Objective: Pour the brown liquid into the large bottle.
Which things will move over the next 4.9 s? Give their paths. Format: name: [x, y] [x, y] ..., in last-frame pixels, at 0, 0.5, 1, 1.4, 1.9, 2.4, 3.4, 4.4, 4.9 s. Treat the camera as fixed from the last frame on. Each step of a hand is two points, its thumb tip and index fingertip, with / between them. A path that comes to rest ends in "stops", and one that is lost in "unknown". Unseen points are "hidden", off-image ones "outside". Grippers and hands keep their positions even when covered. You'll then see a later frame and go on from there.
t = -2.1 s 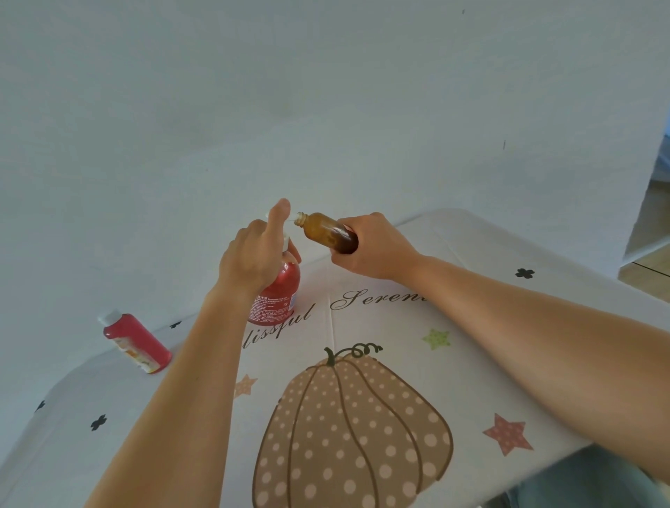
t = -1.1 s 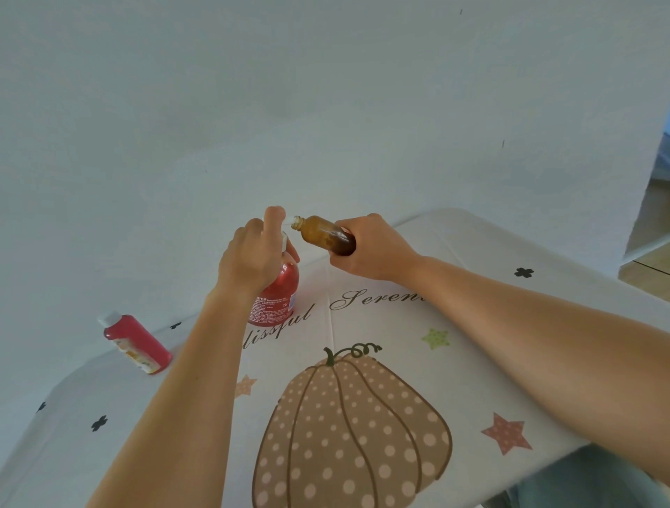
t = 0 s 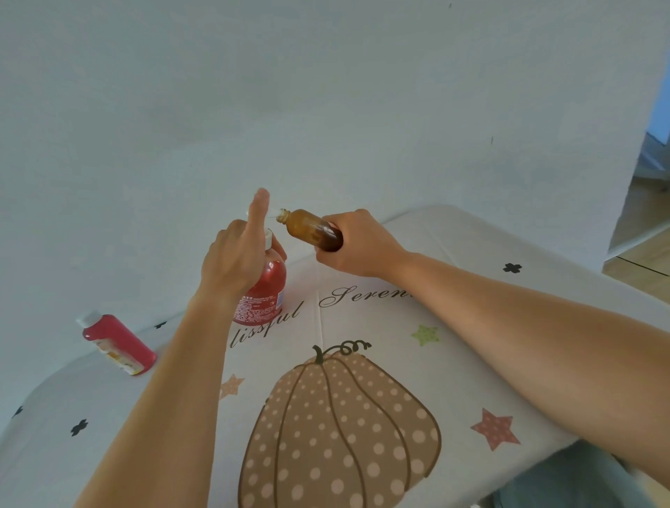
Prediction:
left hand: [262, 198]/[284, 234] [253, 208]/[279, 248] [222, 207]/[273, 228] [263, 250]/[239, 212] [278, 253]/[249, 209] [285, 253]/[253, 208] [284, 245]/[259, 212] [297, 251]/[256, 202] [295, 253]/[266, 213]
right hand: [324, 250]/[338, 249] [320, 254]/[335, 252] [287, 254]/[323, 254] [316, 258]/[330, 250] [307, 251]/[321, 242] [311, 249]/[324, 232] [305, 211]/[336, 244] [323, 199]/[302, 249] [328, 191]/[303, 246]

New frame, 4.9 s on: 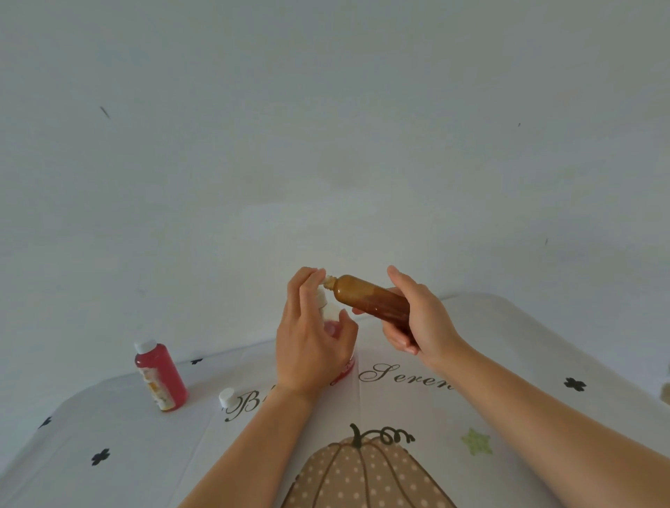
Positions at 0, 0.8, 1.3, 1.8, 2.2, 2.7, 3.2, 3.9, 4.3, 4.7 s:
left hand: [346, 319]/[328, 276] [347, 318]/[324, 272] [347, 315]/[324, 272] [342, 313]/[320, 263] [338, 313]/[322, 277] [338, 310]/[323, 278] [300, 214]/[319, 242] [335, 261]/[342, 306] [339, 258]/[340, 301] [341, 261]/[339, 298]
right hand: [392, 268]/[358, 316] [390, 272]/[355, 319] [390, 272]/[355, 320] [393, 269]/[353, 317] [393, 273]/[357, 321] [393, 273]/[359, 320] [373, 276]/[379, 322] [392, 271]/[376, 315] [391, 274]/[378, 321] [381, 284]/[391, 323]

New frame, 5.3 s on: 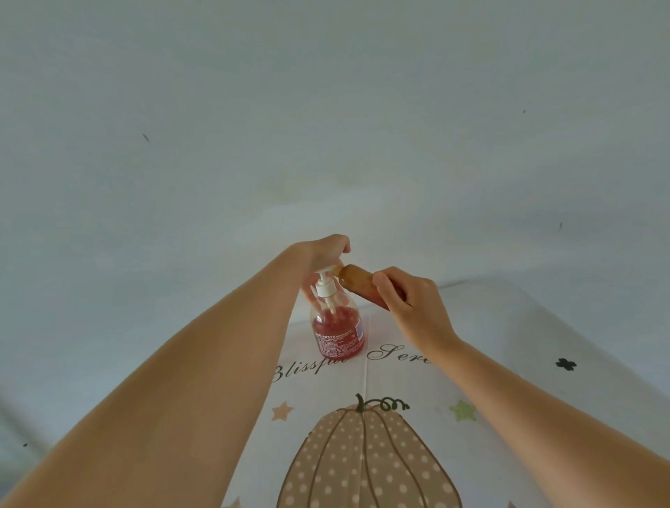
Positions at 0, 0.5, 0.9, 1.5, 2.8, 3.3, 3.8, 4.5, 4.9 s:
left hand: [347, 254]/[348, 288] [343, 258]/[344, 287] [342, 263]/[342, 287] [345, 274]/[339, 298] [342, 262]/[335, 284] [344, 272]/[337, 288] [338, 280]/[340, 293] [338, 278]/[341, 289] [337, 275]/[340, 283]
right hand: [378, 273]/[374, 296] [360, 305]/[375, 280] [359, 304]/[376, 286] [360, 304]/[376, 285] [357, 303]/[373, 282] [357, 304]/[373, 284] [356, 307]/[371, 286] [354, 306]/[361, 279] [354, 304]/[361, 277]

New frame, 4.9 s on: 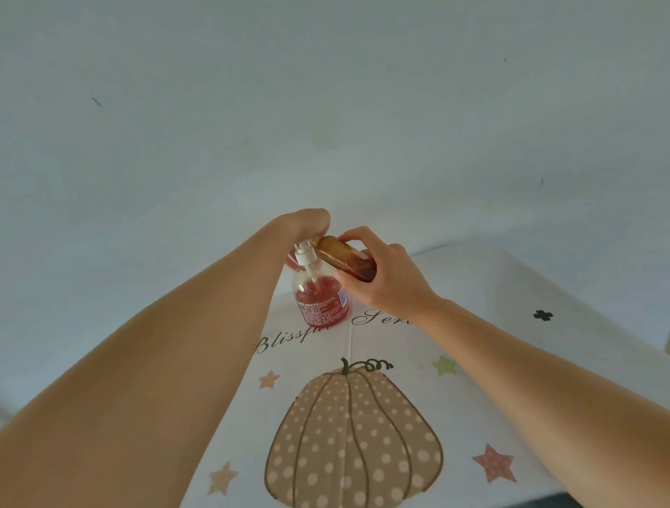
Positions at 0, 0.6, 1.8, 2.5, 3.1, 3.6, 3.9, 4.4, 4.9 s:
left hand: [318, 243]/[322, 252] [323, 244]/[326, 255] [325, 222]/[320, 242] [321, 226]/[320, 240] [325, 233]/[322, 241] [323, 230]/[322, 243] [322, 230]/[320, 242] [321, 233]/[320, 239] [316, 237]/[316, 241]

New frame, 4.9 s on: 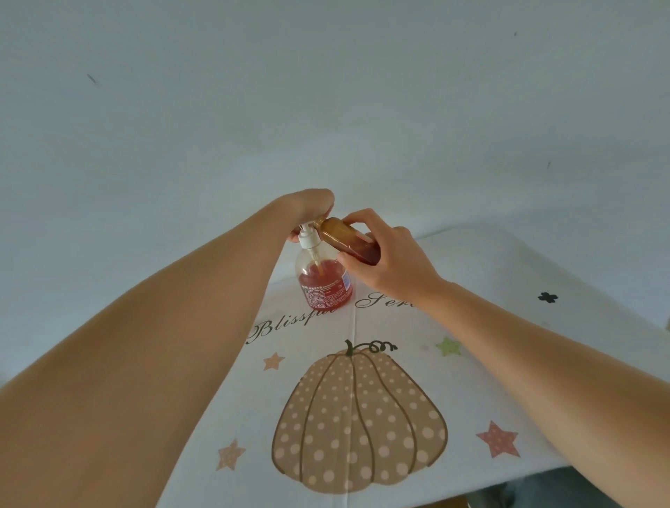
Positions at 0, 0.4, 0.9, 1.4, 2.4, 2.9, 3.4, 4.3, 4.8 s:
left hand: [318, 219]/[319, 223] [321, 225]/[322, 224] [325, 226]/[323, 232] [324, 226]/[322, 230] [324, 227]/[325, 235] [325, 228]/[325, 237] [324, 232]/[328, 244] stops

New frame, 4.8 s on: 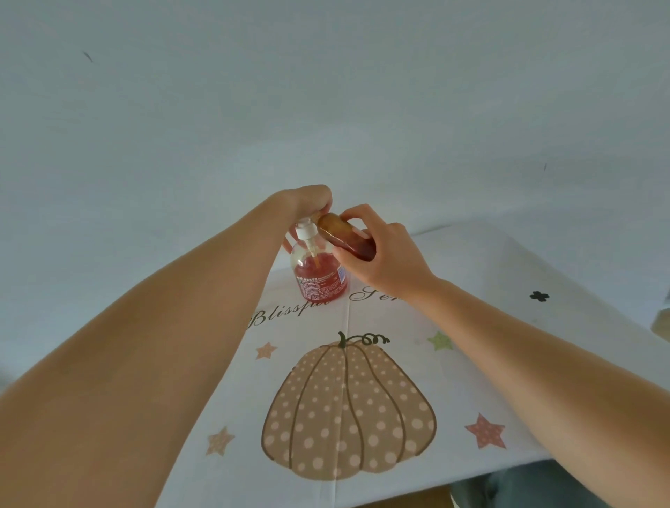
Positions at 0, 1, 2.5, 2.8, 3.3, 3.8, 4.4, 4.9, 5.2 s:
left hand: [321, 222]/[323, 234] [320, 224]/[324, 243] [327, 198]/[323, 227] [336, 199]/[329, 238] [331, 200]/[325, 236] [333, 201]/[329, 240] [335, 205]/[329, 237] [305, 165]/[334, 209] [271, 161]/[301, 184]

